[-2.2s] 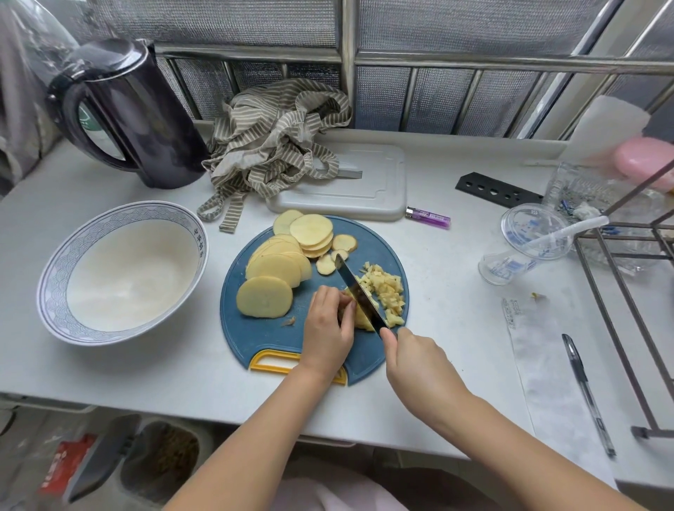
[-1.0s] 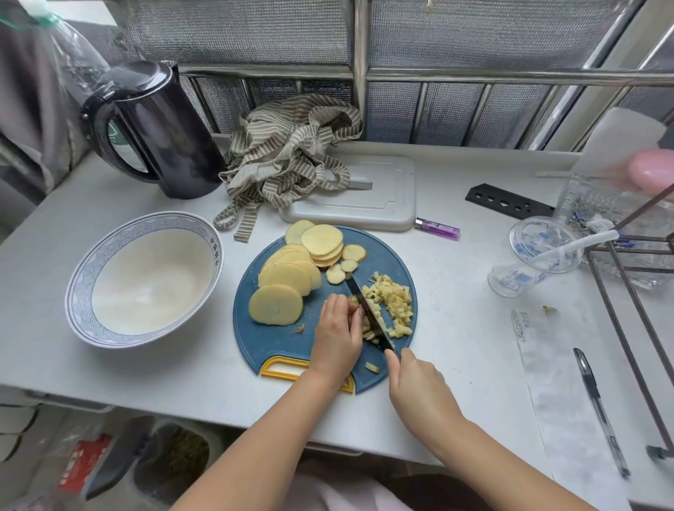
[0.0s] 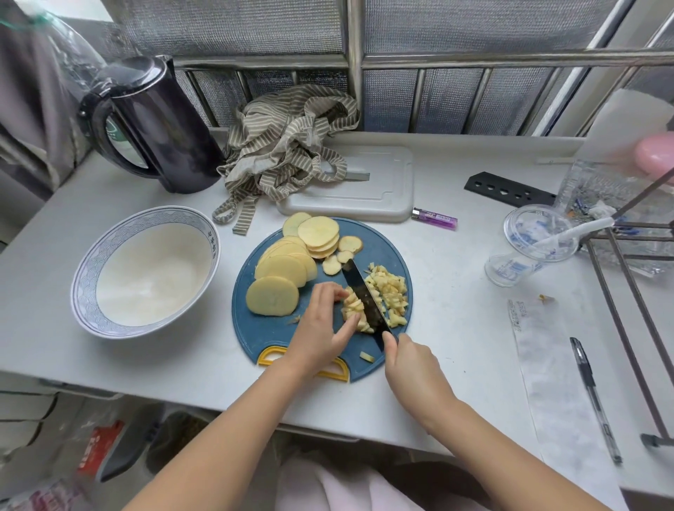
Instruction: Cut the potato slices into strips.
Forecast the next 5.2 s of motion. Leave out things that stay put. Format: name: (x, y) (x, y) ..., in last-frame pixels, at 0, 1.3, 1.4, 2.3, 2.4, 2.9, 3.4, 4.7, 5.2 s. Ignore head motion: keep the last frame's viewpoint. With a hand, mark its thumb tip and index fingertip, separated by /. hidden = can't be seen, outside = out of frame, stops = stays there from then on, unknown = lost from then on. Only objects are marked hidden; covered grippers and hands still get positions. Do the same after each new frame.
black kitchen knife: (372, 311) (387, 312) (390, 310) (401, 314) (402, 312) (400, 311) (403, 309) (420, 315) (417, 319)
left hand: (359, 311)/(347, 298) (371, 335)/(366, 326) (375, 329)/(366, 323) (394, 277)/(385, 291) (396, 268)/(386, 282) (424, 284)/(414, 303) (415, 271)/(400, 291) (387, 232)/(386, 244) (388, 270)/(383, 286)
right hand: (387, 327)/(392, 346) (403, 327)/(402, 354) (405, 325)/(407, 354) (402, 340)/(432, 340) (402, 337)/(433, 338) (410, 340)/(434, 329) (414, 342)/(438, 329) (441, 359)/(470, 343) (437, 367)/(466, 343)

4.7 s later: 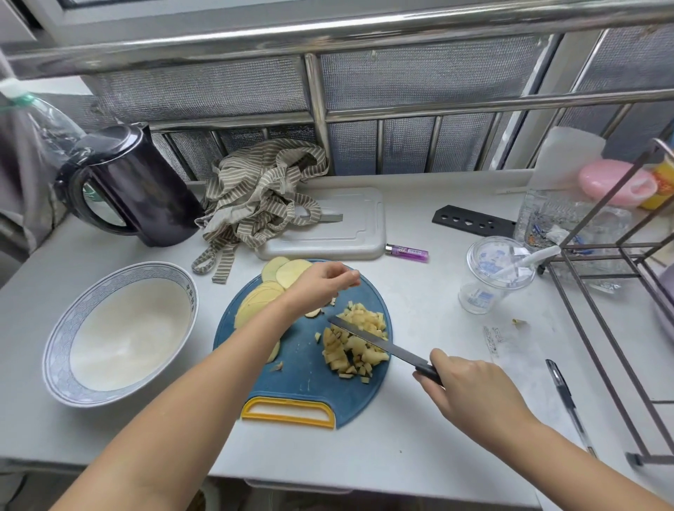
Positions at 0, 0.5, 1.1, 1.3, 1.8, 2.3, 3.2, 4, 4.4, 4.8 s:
black kitchen knife: (398, 352) (395, 356) (384, 361) (381, 365) (349, 360) (357, 356) (340, 365) (345, 363) (343, 364) (343, 368)
left hand: (359, 272)/(360, 284) (364, 309)/(361, 325) (315, 330)/(310, 329) (314, 327)/(310, 330) (322, 334)/(320, 320) (321, 325)/(325, 320) (333, 356)/(324, 341) (331, 357)/(327, 345) (331, 359)/(327, 350) (330, 360)/(327, 352)
right hand: (423, 394)/(446, 377) (420, 403)/(442, 378) (394, 396)/(423, 422) (385, 402)/(408, 427) (357, 392)/(372, 419) (364, 394)/(381, 414) (349, 402)/(369, 417) (357, 388)/(370, 408) (353, 388)/(367, 406) (350, 394)/(366, 409)

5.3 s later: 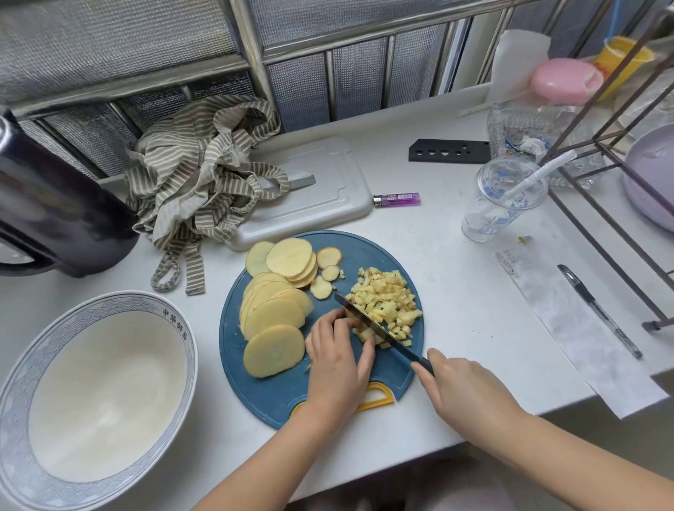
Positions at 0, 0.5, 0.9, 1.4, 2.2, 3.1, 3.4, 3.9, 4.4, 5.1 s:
black kitchen knife: (390, 339) (384, 335) (387, 327) (379, 330) (380, 335) (386, 330) (384, 311) (376, 320) (386, 318) (400, 317)
left hand: (369, 337)/(354, 325) (367, 336)/(354, 325) (368, 335)/(356, 327) (354, 336)/(345, 340) (360, 332)/(354, 350) (357, 328)/(352, 344) (308, 322)/(313, 319) (309, 361)/(300, 368) (335, 304)/(329, 305) (354, 291)/(365, 269)
right hand: (410, 358)/(423, 359) (404, 350)/(418, 353) (408, 346)/(425, 371) (403, 353)/(417, 366) (403, 357)/(415, 368) (410, 350)/(416, 373) (403, 332)/(414, 361) (392, 347)/(405, 372) (408, 332)/(425, 367) (426, 359)/(450, 345)

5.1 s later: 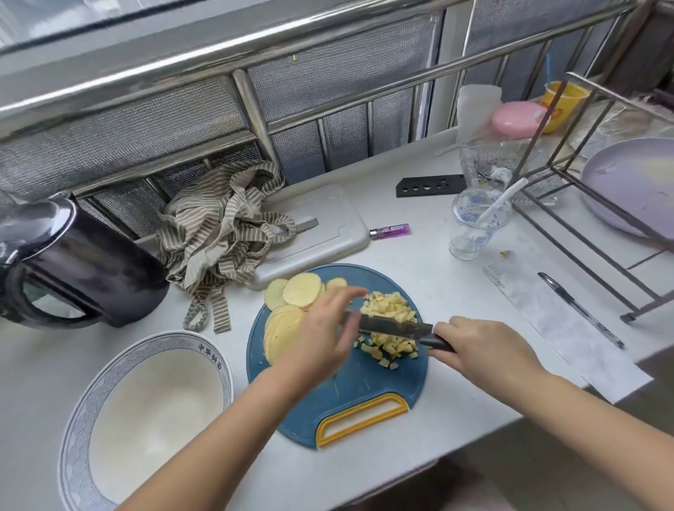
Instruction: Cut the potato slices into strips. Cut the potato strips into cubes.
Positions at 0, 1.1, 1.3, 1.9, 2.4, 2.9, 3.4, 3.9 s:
black kitchen knife: (401, 329) (426, 277) (404, 272) (383, 287) (373, 308) (380, 309) (374, 332) (390, 390)
stack of large potato slices: (296, 371) (296, 371) (296, 371) (296, 371) (303, 354) (308, 345) (305, 372) (302, 378)
left hand: (359, 309)/(367, 290) (305, 304)/(310, 288) (314, 295)/(303, 283) (308, 372)/(289, 304) (310, 362)/(293, 320) (313, 356)/(296, 348) (301, 380)/(293, 370) (295, 404)/(294, 383)
right hand: (428, 363)/(446, 348) (448, 289)/(475, 294) (425, 288)/(455, 296) (403, 303)/(426, 314) (396, 324)/(416, 333) (402, 327)/(422, 336) (399, 348)/(416, 367) (413, 393)/(443, 416)

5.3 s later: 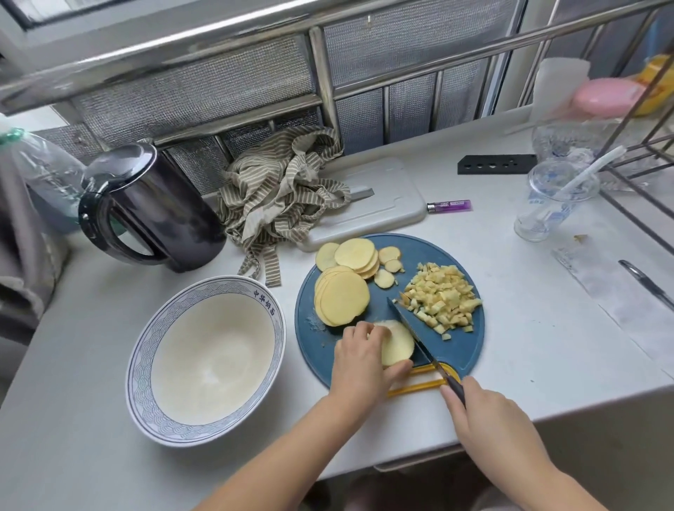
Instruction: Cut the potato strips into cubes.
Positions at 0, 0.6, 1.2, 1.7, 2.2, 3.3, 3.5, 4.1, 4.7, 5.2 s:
black kitchen knife: (425, 352) (436, 350) (432, 342) (433, 340) (440, 330) (457, 324) (460, 324) (454, 327) (464, 326) (471, 328)
stack of large potato slices: (392, 342) (390, 340) (379, 343) (379, 343) (379, 343) (391, 336) (391, 327) (334, 357) (372, 355) (390, 341)
single large potato slice: (344, 297) (344, 297) (351, 290) (346, 286) (325, 340) (324, 357) (324, 357) hidden hidden hidden
left hand: (411, 354)/(388, 325) (402, 351)/(383, 310) (365, 309)/(339, 277) (352, 302)/(344, 307) (301, 318)/(312, 312) (389, 348)/(387, 316) (381, 332)/(390, 310) (356, 368)/(325, 328) (391, 374)/(362, 326) (400, 360)/(391, 311)
right hand: (438, 379)/(453, 393) (454, 373)/(460, 390) (449, 361)/(456, 377) (455, 354)/(462, 372) (464, 338)/(472, 355) (484, 339)/(502, 362) (487, 340)/(511, 363) (482, 341)/(511, 364) (494, 339)/(521, 361) (501, 342)/(521, 365)

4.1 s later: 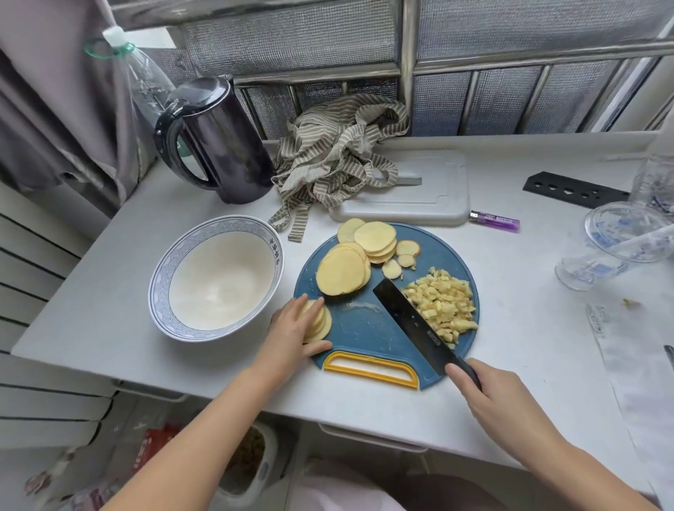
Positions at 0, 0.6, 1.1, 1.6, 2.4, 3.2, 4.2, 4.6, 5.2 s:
black kitchen knife: (425, 338) (436, 341) (442, 346) (434, 355) (423, 351) (423, 352) (409, 350) (406, 336) (406, 347)
stack of large potato slices: (317, 321) (351, 333) (371, 329) (371, 333) (366, 323) (371, 328) stops
left hand: (330, 339)/(318, 294) (359, 356)/(351, 305) (372, 348)/(383, 302) (366, 353)/(387, 316) (350, 338)/(383, 293) (370, 360)/(378, 289) (385, 350)/(378, 308) (387, 351)/(377, 311) (384, 346)/(373, 308)
right hand: (446, 362)/(464, 393) (459, 365)/(476, 396) (465, 370)/(474, 400) (456, 375)/(471, 405) (437, 369)/(449, 392) (437, 375)/(450, 400) (421, 369)/(435, 389) (420, 354)/(430, 381) (420, 367)/(431, 384)

